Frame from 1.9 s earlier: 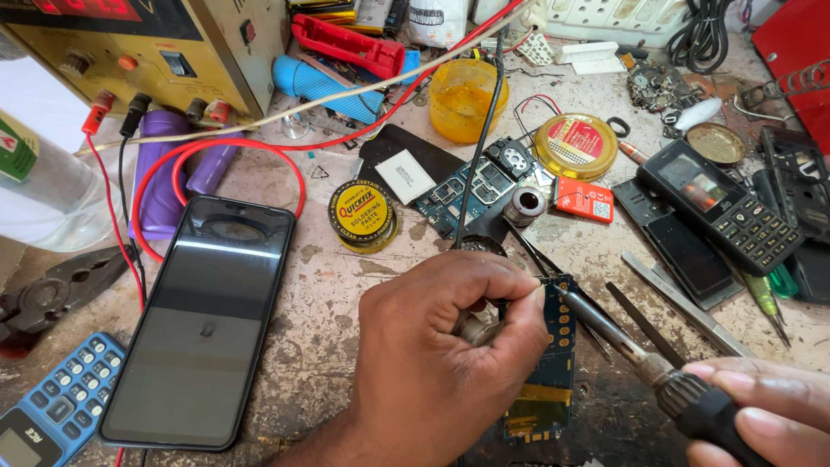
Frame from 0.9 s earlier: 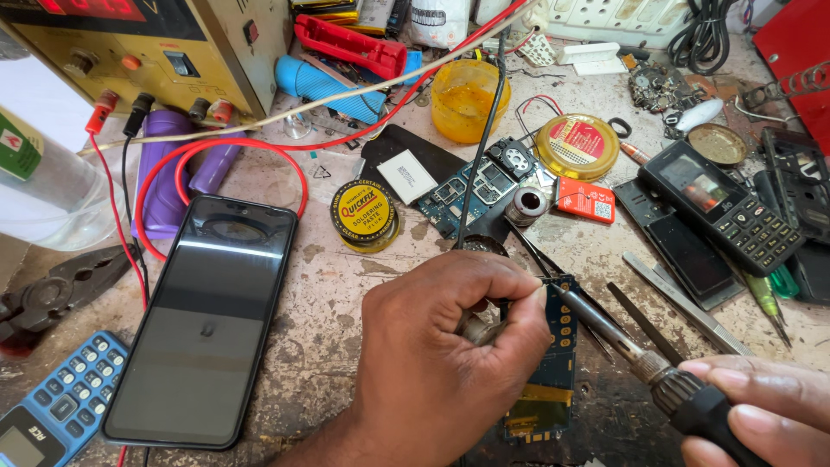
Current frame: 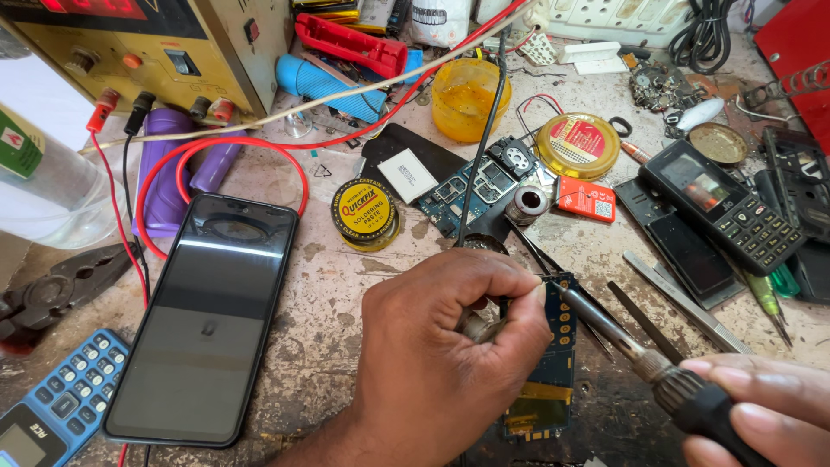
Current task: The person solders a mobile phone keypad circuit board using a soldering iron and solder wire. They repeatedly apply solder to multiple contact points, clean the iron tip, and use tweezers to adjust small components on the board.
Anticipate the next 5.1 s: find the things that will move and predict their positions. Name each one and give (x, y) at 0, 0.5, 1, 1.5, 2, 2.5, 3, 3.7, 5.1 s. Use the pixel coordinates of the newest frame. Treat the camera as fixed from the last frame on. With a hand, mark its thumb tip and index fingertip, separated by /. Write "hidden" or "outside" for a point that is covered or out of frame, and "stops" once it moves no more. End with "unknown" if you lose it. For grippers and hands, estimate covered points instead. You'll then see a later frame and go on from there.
soldering iron: (687, 396) (771, 371) outside outside outside outside outside outside hidden
blue keypad circuit board with yellow tape: (547, 361) (547, 361) (547, 361) (547, 361) (547, 361) (624, 325) (726, 430) (663, 403) (663, 403)
small beige spool of thin wire: (477, 323) (475, 324) (461, 333) (467, 345) (459, 328) (483, 350) (474, 383) (476, 392) (460, 404)
left hand: (533, 293)/(529, 286) (525, 302)/(521, 291) (515, 310)/(512, 288) (543, 325)/(534, 306) (531, 304)/(528, 286) (533, 359)/(511, 336) outside/(487, 385) (496, 454)/(503, 363) outside/(471, 385)
right hand: (745, 406)/(743, 361) (802, 361)/(775, 347) outside outside (511, 421)/(653, 290) (596, 372)/(674, 291) outside/(713, 369) outside (497, 447)/(506, 436)

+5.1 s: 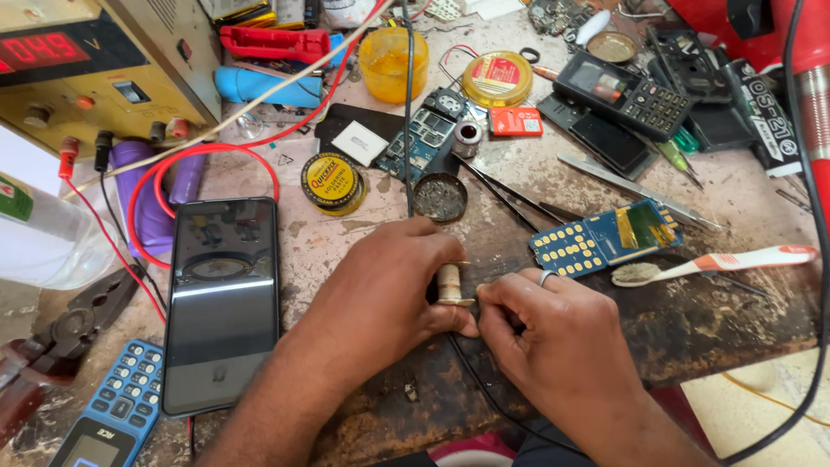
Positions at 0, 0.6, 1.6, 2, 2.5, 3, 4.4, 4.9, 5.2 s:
blue keypad circuit board with yellow tape: (604, 240) (604, 240) (604, 240) (604, 240) (604, 240) (604, 240) (664, 217) (686, 227) (688, 229)
small beige spool of thin wire: (450, 283) (449, 261) (449, 296) (453, 297) (453, 297) (430, 264) (432, 121) stops
tiny component with thin wire: hidden (549, 335) (491, 296) (480, 288) (501, 316) (519, 341) hidden hidden hidden
left hand: (466, 330)/(455, 266) (489, 309)/(464, 233) (466, 351)/(455, 284) (464, 348)/(451, 288) (462, 350)/(453, 286) (450, 309)/(433, 244) (609, 226)/(586, 211) (684, 257)/(616, 168) (621, 238)/(597, 238)
right hand: (489, 311)/(494, 300) (563, 349)/(565, 332) (506, 308)/(507, 285) (492, 304)/(495, 283) (480, 310)/(494, 303) (531, 358)/(544, 346) (645, 252)/(709, 201) (674, 272)/(745, 210) (667, 269)/(739, 234)

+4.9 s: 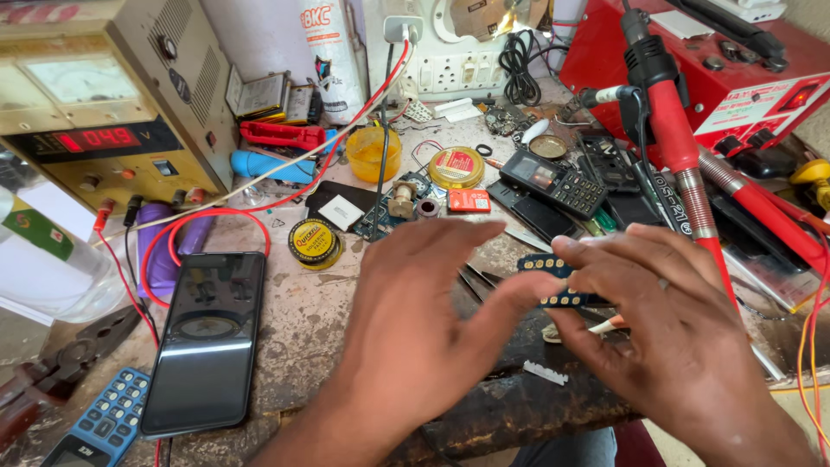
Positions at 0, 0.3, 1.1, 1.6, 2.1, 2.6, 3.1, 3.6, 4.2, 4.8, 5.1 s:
blue keypad circuit board with yellow tape: (560, 280) (564, 283) (561, 296) (552, 327) (537, 350) (523, 398) (495, 364) (482, 346) (503, 335) (523, 297) (487, 336)
left hand: (532, 292)/(493, 236) (509, 285)/(497, 285) (462, 285)/(472, 273) (516, 335)/(526, 330) (493, 356)/(498, 328) (487, 370)/(496, 370) (442, 380)/(445, 360) (455, 397)/(445, 352) (426, 357)/(433, 355) outside/(523, 434) (416, 416)/(405, 402)
right hand: (557, 313)/(579, 266) (554, 312)/(583, 283) (539, 312)/(593, 306) (527, 342)/(589, 320) (504, 364)/(552, 333) (507, 353)/(519, 333) (517, 402)/(518, 331) (510, 381)/(504, 307) (531, 368)/(552, 313) (543, 342)/(551, 261) (524, 343)/(486, 290)

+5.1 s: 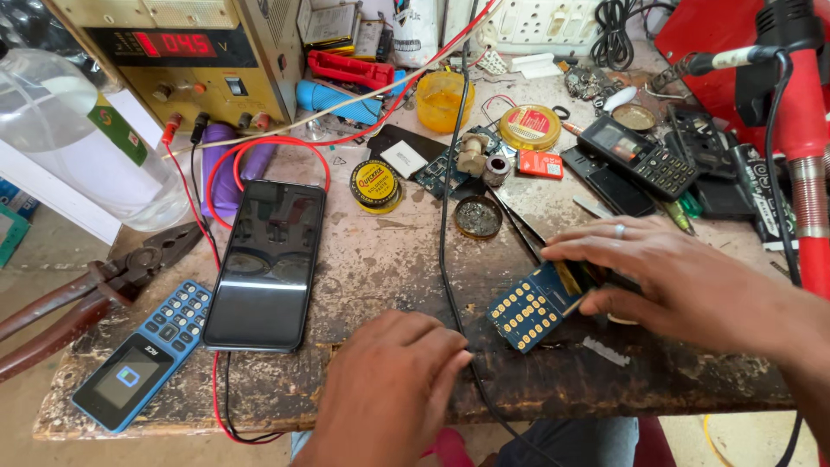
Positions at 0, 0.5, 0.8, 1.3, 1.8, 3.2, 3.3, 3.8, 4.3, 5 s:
blue keypad circuit board with yellow tape: (542, 301) (521, 315) (508, 291) stops
blue circuit board with metal shields: (450, 170) (450, 170) (450, 170) (450, 170) (450, 170) (455, 164) (457, 165) (463, 167) (504, 91) (549, 170)
left hand: (466, 365)/(454, 350) (437, 345)/(453, 316) (436, 344)/(440, 319) (507, 384)/(468, 298) (502, 373)/(466, 285) (471, 314)/(396, 242) (470, 315)/(394, 243) stops
right hand: (586, 314)/(551, 253) (554, 306)/(496, 271) (564, 239)/(506, 209) (561, 282)/(563, 260) (512, 190)/(522, 161) (497, 164)/(445, 126) (497, 159)/(451, 130) (488, 166)/(447, 136) (534, 102)/(532, 93) (591, 170)/(584, 161)

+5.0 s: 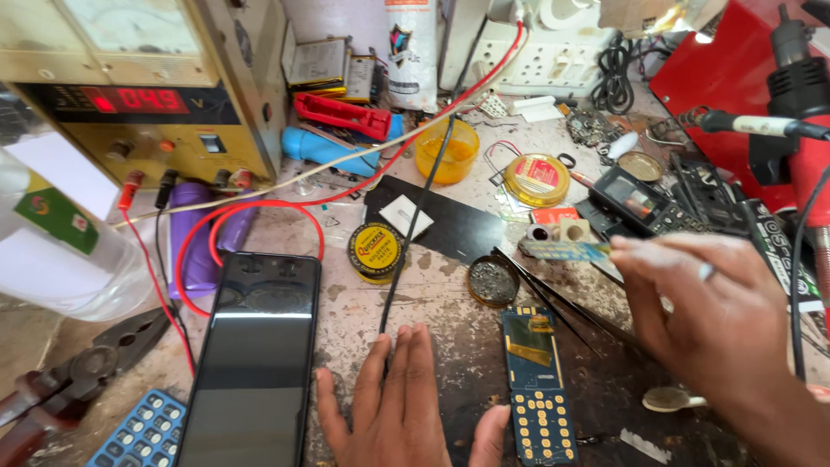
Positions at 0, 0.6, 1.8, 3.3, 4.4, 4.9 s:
blue circuit board with metal shields: (577, 252) (637, 300) (657, 223) stops
round metal tin with solder scraps: (493, 280) (493, 280) (493, 280) (549, 243) stops
small spool of silver solder wire: (537, 239) (537, 239) (553, 250) hidden hidden hidden
left hand: (493, 416)/(411, 336) (495, 421)/(422, 332) (437, 315)/(447, 247) (423, 267)/(405, 212) (537, 276)/(543, 281) (544, 290)/(546, 297)
right hand: (629, 258)/(625, 253) (672, 331)/(680, 325) (552, 261)/(518, 236) (554, 264)/(529, 215) (563, 261)/(545, 264) (566, 289)/(552, 272)

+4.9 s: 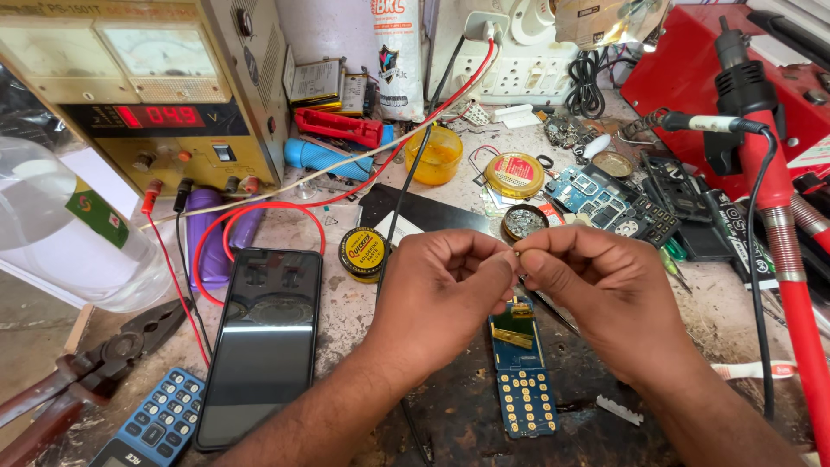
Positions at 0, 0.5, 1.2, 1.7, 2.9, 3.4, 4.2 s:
tiny component with thin wire: (517, 254) (515, 253) (515, 261) (519, 264) (520, 273) (532, 276) (537, 279)
left hand: (512, 262)/(516, 269) (511, 265)/(512, 268) (513, 273)/(518, 271) (514, 269)/(514, 273) (515, 271)/(516, 279) (524, 277)/(530, 286) (527, 277)/(532, 292)
right hand: (534, 263)/(523, 249) (530, 265)/(520, 254) (529, 267)/(520, 259) (532, 275)/(530, 264) (537, 289)/(531, 270) (545, 295)/(545, 275) (546, 295)/(549, 276)

